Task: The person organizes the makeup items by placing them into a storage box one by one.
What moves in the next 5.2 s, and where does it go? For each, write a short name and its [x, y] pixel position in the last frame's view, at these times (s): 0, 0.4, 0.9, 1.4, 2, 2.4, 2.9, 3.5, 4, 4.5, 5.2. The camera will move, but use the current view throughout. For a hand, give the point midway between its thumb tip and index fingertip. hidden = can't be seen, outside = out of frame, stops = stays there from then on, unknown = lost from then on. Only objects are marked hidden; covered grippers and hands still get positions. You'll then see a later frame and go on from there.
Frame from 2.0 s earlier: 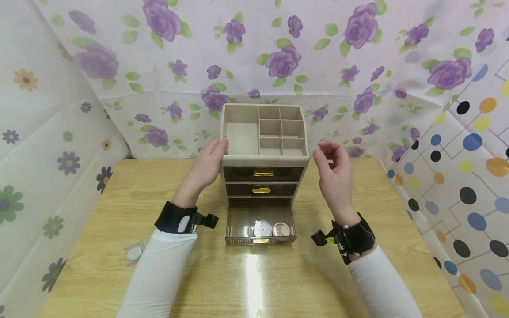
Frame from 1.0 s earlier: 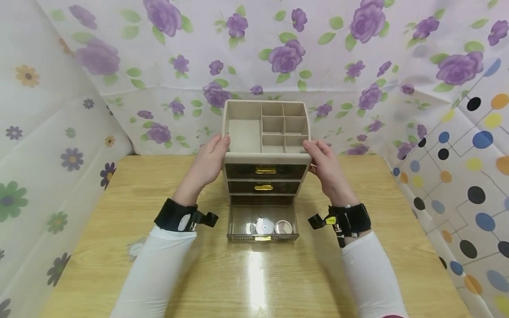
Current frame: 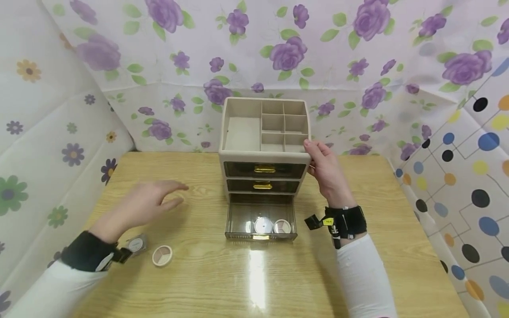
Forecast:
round cream makeup compact: [162, 255] [162, 255] [164, 258] [164, 258] [168, 253] [171, 244] [176, 236] [203, 221] [236, 221] [249, 221] [248, 225]
left hand: [185, 193] [178, 246] [176, 260] [171, 260] [175, 253] [178, 241] [180, 231] [204, 216] [236, 217] [249, 219] [242, 224]

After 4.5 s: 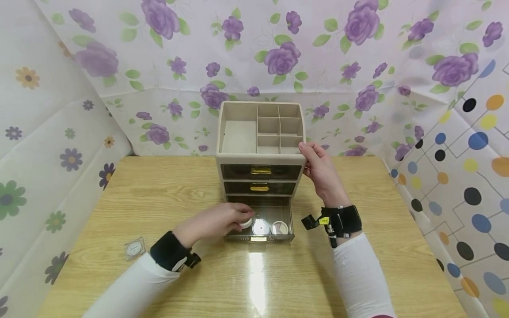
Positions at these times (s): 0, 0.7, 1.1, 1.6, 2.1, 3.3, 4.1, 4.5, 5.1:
round cream makeup compact: [246, 223] [245, 226] [241, 227] stops
left hand: [246, 220] [239, 226] [239, 223] [244, 221] [247, 217] [173, 215] [141, 243] stops

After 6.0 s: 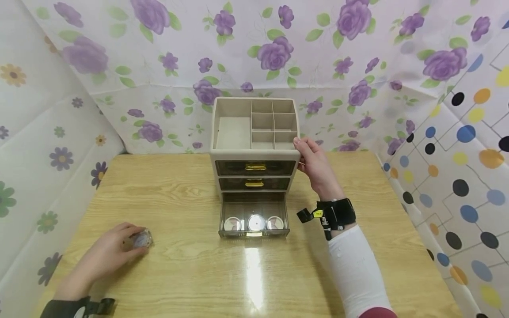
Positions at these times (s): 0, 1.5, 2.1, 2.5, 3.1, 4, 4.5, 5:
clear square eyeshadow case: [142, 239] [195, 211] [235, 208] [245, 210] stops
left hand: [148, 237] [197, 210] [235, 210] [244, 210] [239, 213] [246, 222] [258, 245] [259, 237]

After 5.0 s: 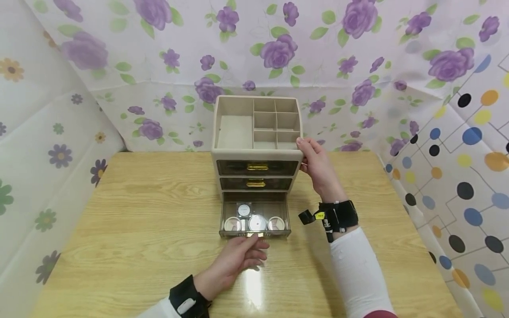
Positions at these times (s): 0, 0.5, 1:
round cream makeup compact: [232, 225] [233, 217] [233, 199]
translucent drawer with gold handle: [255, 218] [255, 213] [255, 200]
left hand: [260, 238] [258, 226] [257, 206]

